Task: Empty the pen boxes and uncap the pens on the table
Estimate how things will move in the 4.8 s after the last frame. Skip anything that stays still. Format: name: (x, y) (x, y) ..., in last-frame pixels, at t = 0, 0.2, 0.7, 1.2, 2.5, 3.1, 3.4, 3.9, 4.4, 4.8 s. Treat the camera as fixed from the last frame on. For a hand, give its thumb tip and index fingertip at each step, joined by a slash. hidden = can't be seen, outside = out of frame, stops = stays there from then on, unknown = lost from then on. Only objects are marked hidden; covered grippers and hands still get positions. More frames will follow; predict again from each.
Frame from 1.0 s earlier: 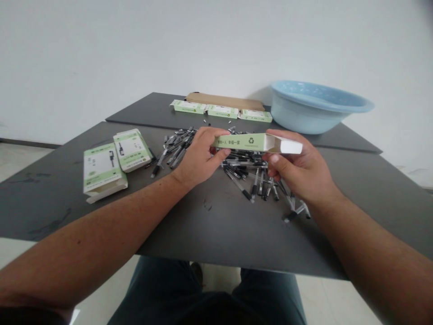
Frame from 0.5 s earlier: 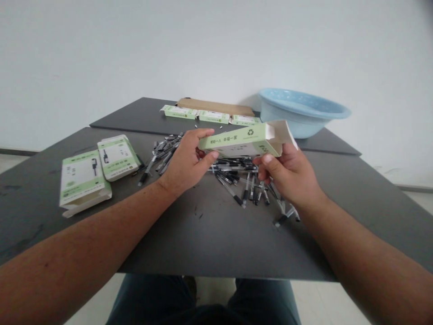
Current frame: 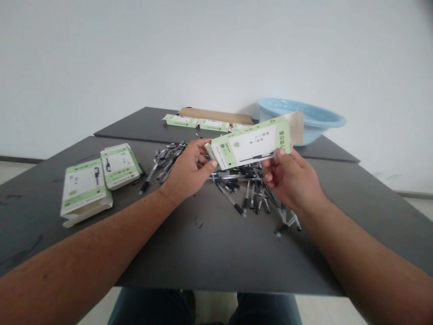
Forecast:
green and white pen box: (252, 144) (252, 144) (251, 146) (252, 146) (262, 152) (262, 152) (253, 148) (244, 154) (238, 162) (238, 161)
left hand: (216, 164)/(211, 144) (220, 165)/(215, 145) (221, 168)/(215, 150) (221, 167)/(215, 150) (218, 169)/(219, 158) (216, 167)/(218, 158) (214, 158)/(213, 149) (213, 156)/(208, 140) (218, 163)/(215, 151) (219, 163)/(216, 152)
right hand: (273, 147)/(274, 152) (273, 147)/(273, 153) (272, 149)/(272, 154) (278, 147)/(270, 153) (281, 141)/(280, 145) (281, 141)/(280, 146) (275, 147)/(271, 147) (267, 152)/(263, 151) (264, 153)/(260, 158) (264, 151)/(260, 158)

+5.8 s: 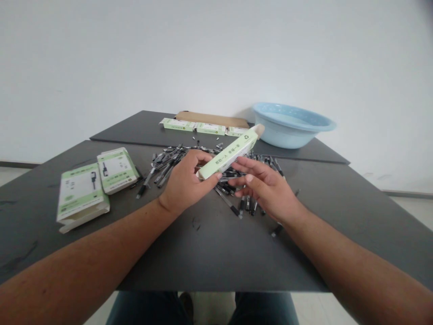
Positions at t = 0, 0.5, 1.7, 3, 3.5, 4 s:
green and white pen box: (229, 154) (247, 159) (201, 165) (202, 168) (204, 168) (206, 169)
left hand: (219, 174)/(212, 162) (237, 206)/(245, 188) (191, 141)/(209, 153) (187, 143)/(206, 148) (190, 143)/(208, 148) (197, 146)/(214, 150)
right hand: (242, 176)/(237, 160) (239, 177)/(235, 168) (233, 184)/(229, 183) (227, 199)/(222, 193) (228, 197)/(227, 193) (226, 201)/(227, 195)

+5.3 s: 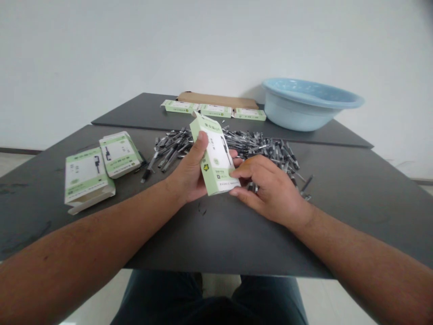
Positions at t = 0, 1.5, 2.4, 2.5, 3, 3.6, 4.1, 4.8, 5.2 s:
green and white pen box: (215, 154) (251, 97) (244, 106) (245, 108) (244, 107) (249, 109) stops
left hand: (204, 126)/(227, 141) (232, 159)/(227, 176) (235, 167)/(229, 181) (235, 167)/(229, 182) (233, 164)/(227, 178) (214, 153)/(215, 157) (185, 138)/(189, 135) (117, 153)/(104, 139) (121, 179)/(108, 153)
right hand: (231, 191)/(231, 179) (258, 118)/(263, 102) (251, 117)/(253, 112) (254, 118)/(258, 113) (250, 115)/(253, 109) (277, 143)/(271, 134) (295, 146)/(293, 139) (289, 150)/(286, 139) (287, 151)/(285, 140)

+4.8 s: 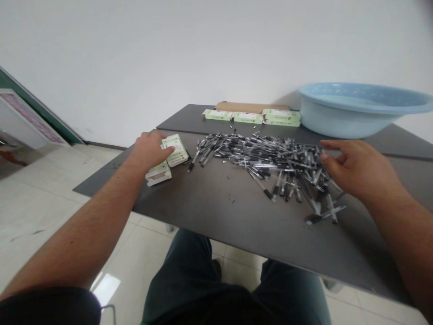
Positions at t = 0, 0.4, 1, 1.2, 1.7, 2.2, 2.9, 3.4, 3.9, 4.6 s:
green and white pen box: (155, 164) (152, 165) (145, 156) (142, 152) (223, 139) (256, 145) (247, 151) (259, 142) (255, 144) (247, 148)
left hand: (173, 148)/(166, 138) (173, 167)/(165, 148) unknown
right hand: (322, 154)/(320, 144) (319, 156)/(318, 145) (316, 158)/(315, 145) (314, 160)/(313, 146) (318, 155)/(318, 140) (295, 139)/(293, 130) (252, 200)/(253, 157) (274, 171)/(273, 170) (276, 166)/(280, 151) (268, 168)/(271, 165)

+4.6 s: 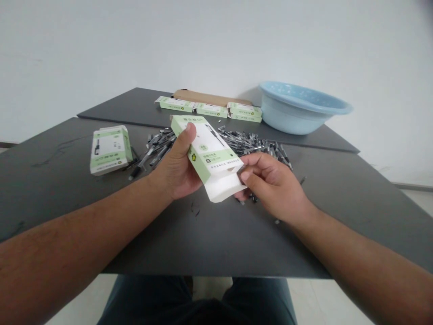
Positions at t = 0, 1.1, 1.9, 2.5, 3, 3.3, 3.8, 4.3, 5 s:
green and white pen box: (206, 150) (206, 149) (206, 150) (207, 151) (209, 151) (210, 154) (210, 155) (209, 155) (215, 129)
left hand: (200, 121)/(220, 135) (199, 118)/(215, 130) (205, 124)/(214, 126) (210, 126)/(217, 128) (213, 129)/(222, 131) (217, 132)/(227, 133) (218, 133)/(228, 138) (204, 134)/(223, 141) (234, 164)/(226, 143)
right hand: (236, 173)/(239, 167) (236, 190)/(230, 176) (242, 179)/(236, 175) (237, 185)/(231, 176) (233, 191)/(232, 182) (230, 199)/(232, 185) (231, 196)/(233, 186) (234, 187)/(232, 171) (233, 159)/(227, 124)

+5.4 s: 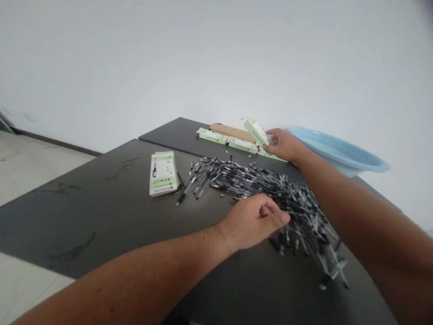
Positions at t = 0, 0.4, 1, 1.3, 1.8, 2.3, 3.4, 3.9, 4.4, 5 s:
green and white pen box: (257, 132) (240, 135) (237, 137) (240, 139) (244, 140) stops
green and white pen box: (163, 172) (163, 172) (163, 172) (163, 172) (163, 172) (163, 172) (165, 170) (169, 170) (170, 169) (174, 168)
left hand: (293, 221)/(277, 215) (294, 222)/(277, 215) (295, 224)/(278, 213) (294, 224)/(277, 212) (280, 211)/(272, 211) (231, 169)/(233, 167) (180, 168)/(166, 155) (193, 164)/(173, 150) (184, 166)/(168, 153) (186, 164)/(170, 149)
right hand: (264, 149)/(266, 134) (248, 146)/(249, 133) (245, 146)/(246, 137) (247, 146)/(248, 140) (261, 136)/(258, 131) (311, 189)/(304, 180) (310, 200)/(304, 190) (307, 202)/(300, 191) stops

